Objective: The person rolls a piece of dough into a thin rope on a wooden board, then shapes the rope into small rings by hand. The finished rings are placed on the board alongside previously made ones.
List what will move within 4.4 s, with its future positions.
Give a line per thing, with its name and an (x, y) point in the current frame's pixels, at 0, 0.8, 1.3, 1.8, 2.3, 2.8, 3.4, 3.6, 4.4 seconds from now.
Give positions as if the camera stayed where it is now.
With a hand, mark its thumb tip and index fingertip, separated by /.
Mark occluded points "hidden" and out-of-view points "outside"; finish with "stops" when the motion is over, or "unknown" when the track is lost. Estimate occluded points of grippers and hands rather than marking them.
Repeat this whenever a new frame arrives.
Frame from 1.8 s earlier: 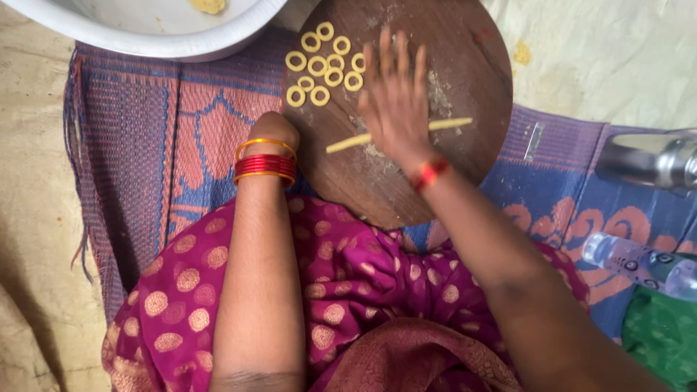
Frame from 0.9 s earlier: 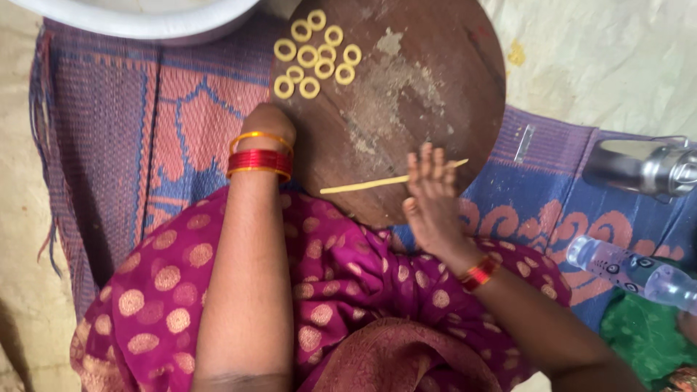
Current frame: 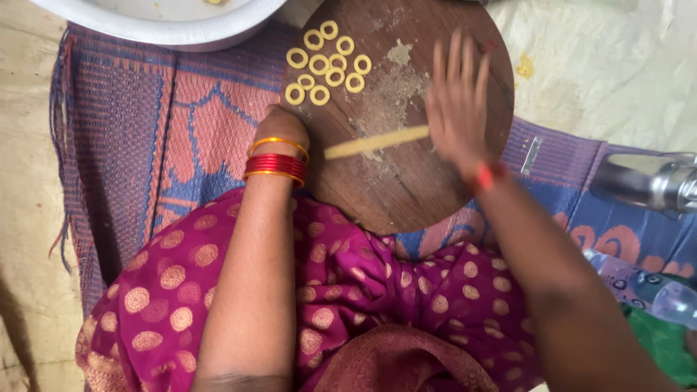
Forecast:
yellow dough rope: (399, 137) (405, 112) (408, 173) (405, 171) (404, 128) (403, 149) (394, 155) (399, 123) (391, 188)
left hand: (289, 131)/(268, 113) (287, 130)/(274, 113) (290, 136)/(272, 114) (289, 125)/(269, 115) (292, 132)/(273, 111) (294, 126)/(280, 113) (288, 117)/(284, 117) (290, 115)/(285, 118) (266, 57)/(283, 105)
right hand: (434, 90)/(444, 47) (450, 65)/(472, 18) (381, 198)/(382, 151) (376, 193)/(380, 142) (363, 82)/(389, 28) (351, 127)/(356, 82) (334, 152)/(339, 106) (322, 111)/(327, 67) (317, 224)/(311, 179)

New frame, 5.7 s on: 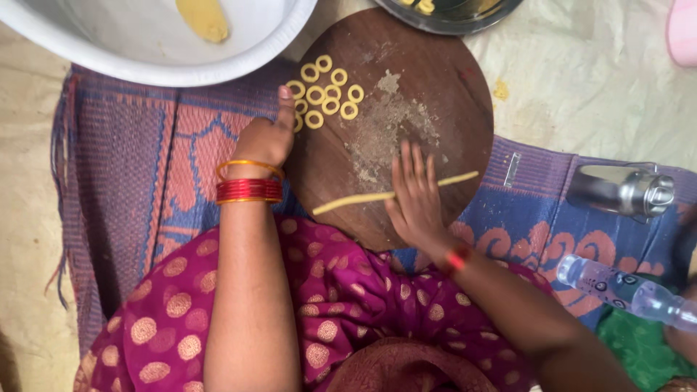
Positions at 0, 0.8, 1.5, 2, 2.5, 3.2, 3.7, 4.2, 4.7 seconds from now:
yellow dough rope: (395, 194) (405, 191) (399, 163) (403, 199) (402, 187) (406, 144) (399, 141) (407, 189) (416, 161)
left hand: (287, 90)/(270, 133) (278, 138)/(274, 139) (281, 135)/(276, 138) (276, 141)/(273, 141) (277, 142)/(274, 143) (278, 141)/(277, 139) (278, 153)/(273, 143) (275, 143)/(273, 137) (272, 137)/(270, 132)
right hand: (387, 194)/(396, 154) (421, 174)/(416, 144) (439, 119)/(444, 82) (449, 180)/(444, 145) (466, 169)/(475, 125) (405, 100)/(422, 55) (406, 88)/(417, 47) (399, 205)/(402, 162) (352, 167)/(361, 117)

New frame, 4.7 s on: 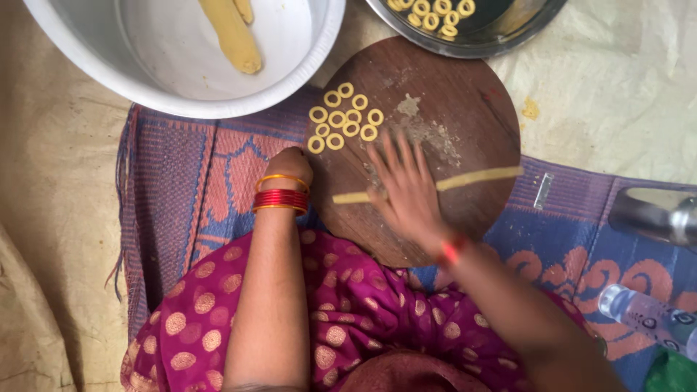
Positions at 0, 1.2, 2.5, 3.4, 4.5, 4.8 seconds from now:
yellow dough rope: (429, 186) (434, 177) (446, 188) (455, 186) (449, 164) (433, 167)
left hand: (300, 161)/(300, 156) (298, 161)/(298, 157) (342, 168)/(327, 154) (364, 195)/(370, 187) (340, 195)/(344, 192) (325, 174)/(306, 170)
right hand: (367, 190)/(376, 145) (335, 153)/(346, 110) (386, 193)/(402, 150) (490, 194)/(490, 186) (524, 162)/(516, 149) (528, 157)/(522, 146)

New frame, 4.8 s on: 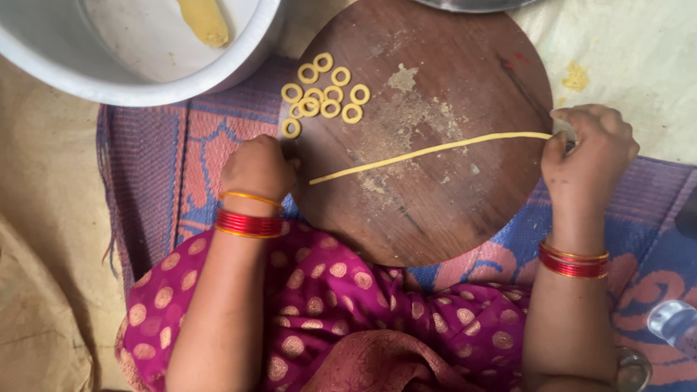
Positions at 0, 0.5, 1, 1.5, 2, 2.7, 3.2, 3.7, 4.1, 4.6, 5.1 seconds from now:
yellow dough rope: (433, 149) (410, 160) (389, 185) (394, 184) (407, 171) (393, 204) (416, 174) (426, 192) (415, 205) (435, 186) (460, 180)
left hand: (295, 162)/(276, 157) (268, 155)/(262, 150) (266, 138)/(254, 141) (261, 140)/(254, 143) (278, 149)/(277, 147) (286, 152)/(283, 147) (289, 158)/(287, 154) (293, 156)/(283, 150) (265, 155)/(264, 154) (339, 188)/(341, 187) (384, 214)/(390, 209)
right hand: (562, 137)/(554, 121) (334, 210)/(343, 145) (284, 230)/(283, 176) (294, 231)/(290, 186) (324, 148)/(331, 98) (310, 212)/(311, 159) (367, 139)/(377, 91) (383, 195)/(383, 143) (400, 196)/(428, 145) (443, 185)/(434, 172) (398, 219)/(401, 190)

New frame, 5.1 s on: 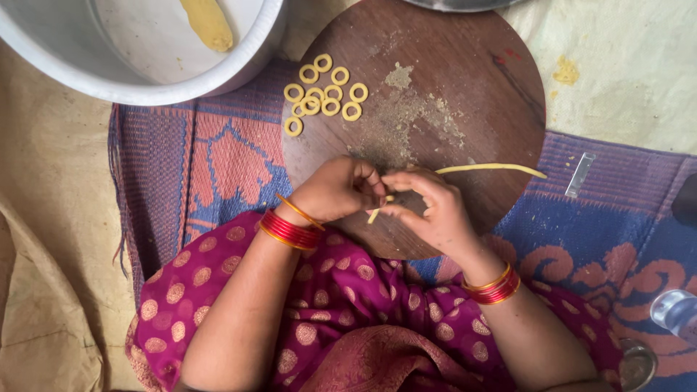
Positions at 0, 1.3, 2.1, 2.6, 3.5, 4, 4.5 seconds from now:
yellow dough rope: (449, 169) (454, 168) (457, 164) (476, 161) (481, 166) (480, 167) (459, 166)
small yellow dough ring: hidden hidden (397, 160) (403, 162) (339, 131) (324, 129) (323, 125)
left hand: (375, 205)/(381, 199) (382, 169)/(388, 154) (388, 179)/(397, 158) (389, 182)/(402, 168) (344, 151)/(337, 141) (309, 133)/(311, 133) (384, 173)/(390, 149)
right hand: (389, 209)/(391, 180) (394, 183)/(401, 167) (399, 182)/(398, 175) (450, 173)/(439, 166) (455, 164)/(447, 160) (443, 165)/(435, 160) (410, 184)/(403, 169)

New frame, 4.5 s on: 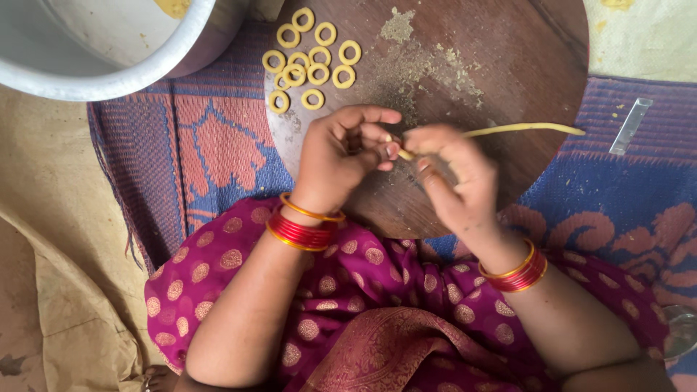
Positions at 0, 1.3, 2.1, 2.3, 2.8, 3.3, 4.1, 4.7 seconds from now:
yellow dough rope: (485, 132) (494, 124) (497, 138) (497, 138) (516, 130) (531, 131) (530, 133) (524, 136)
small yellow dough ring: hidden hidden (408, 131) (412, 135) (412, 139) (393, 154) (357, 124) (335, 105)
left hand: (392, 147)/(397, 116) (392, 151)/(403, 142) (403, 152)/(411, 129) (401, 161)/(416, 136) (406, 150)/(412, 139) (386, 134)/(397, 152) (363, 121)/(365, 130) (336, 116)/(339, 111)
right hand: (424, 159)/(412, 142) (433, 130)/(436, 114) (418, 154)/(420, 146) (421, 151)/(422, 147) (500, 116)/(483, 125) (482, 117)/(467, 121) (477, 119)/(464, 121) (468, 121)/(456, 124)

